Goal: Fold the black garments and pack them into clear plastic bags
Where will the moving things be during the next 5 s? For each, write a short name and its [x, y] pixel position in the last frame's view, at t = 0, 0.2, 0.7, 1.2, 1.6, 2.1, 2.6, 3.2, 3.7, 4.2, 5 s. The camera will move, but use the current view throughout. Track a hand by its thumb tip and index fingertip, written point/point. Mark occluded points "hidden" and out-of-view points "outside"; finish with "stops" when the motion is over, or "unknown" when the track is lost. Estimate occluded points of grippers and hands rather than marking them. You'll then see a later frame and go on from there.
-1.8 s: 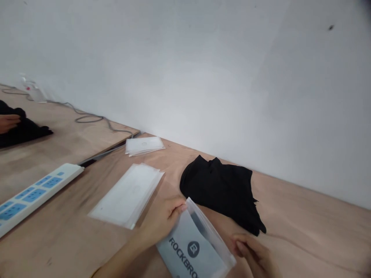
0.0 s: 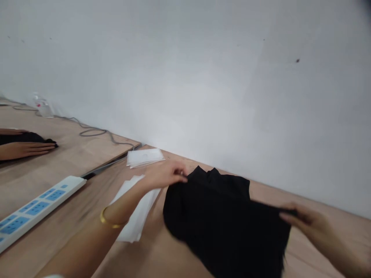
black garment: [226, 230] [245, 167] [219, 198] [220, 185] [221, 188] [222, 189] [222, 186] [222, 186] [210, 227] [205, 238] [202, 238]
pile of black garments: [223, 182] [223, 182] [222, 193] [223, 181] [223, 183] stops
stack of clear plastic bags: [133, 210] [133, 210] [133, 210] [133, 210] [127, 205] [126, 195] [128, 199] stops
left hand: [187, 180]/[185, 179] [194, 145]/[196, 145] [182, 205]/[194, 199] unknown
right hand: [280, 215]/[276, 211] [304, 172]/[301, 167] [247, 240]/[244, 224] [243, 213]/[241, 204] [245, 216]/[253, 204] [249, 221]/[255, 209] [252, 210]/[253, 211] [254, 208]/[252, 210] unknown

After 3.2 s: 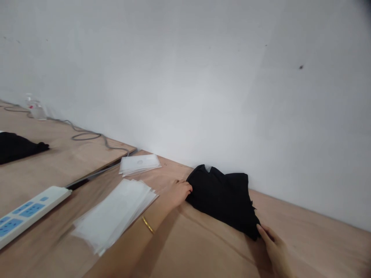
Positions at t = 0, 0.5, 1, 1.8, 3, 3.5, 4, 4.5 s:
black garment: [222, 198] [209, 250] [203, 262] [200, 263] [200, 260] [201, 270] [213, 267] [208, 266]
left hand: [190, 191]/[193, 193] [151, 273]/outside [188, 257]/[193, 240] [187, 230]/[191, 223] [195, 217]/[198, 216] [207, 257]/[211, 228] [214, 268]/[211, 228] [209, 235]/[206, 224]

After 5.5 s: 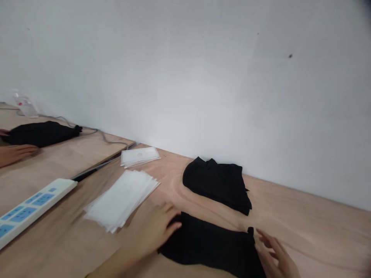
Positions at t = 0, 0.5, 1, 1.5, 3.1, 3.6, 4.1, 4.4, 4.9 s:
black garment: [210, 246] [210, 226] [208, 225] [216, 222] [236, 239] [212, 223] [212, 227] [227, 213] [225, 217]
left hand: [178, 231]/[181, 221] [170, 195]/[169, 193] unknown

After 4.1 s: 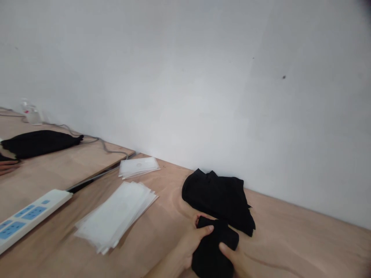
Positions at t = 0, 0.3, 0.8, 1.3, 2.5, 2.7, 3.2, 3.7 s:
black garment: [214, 249] [231, 233] [229, 237] hidden [218, 247] [203, 246] [202, 249] [202, 250]
clear ROCKBROS plastic bag: hidden hidden [121, 213] [181, 234] [193, 236] [197, 243] [199, 249] [199, 249]
left hand: [213, 228]/[212, 220] [177, 213]/[179, 208] [146, 212]/[148, 216] [196, 225]/[198, 230] [211, 235]/[213, 242] [216, 243]/[218, 249] outside outside
right hand: [223, 239]/[214, 230] [229, 228]/[220, 220] [228, 233]/[226, 230] unknown

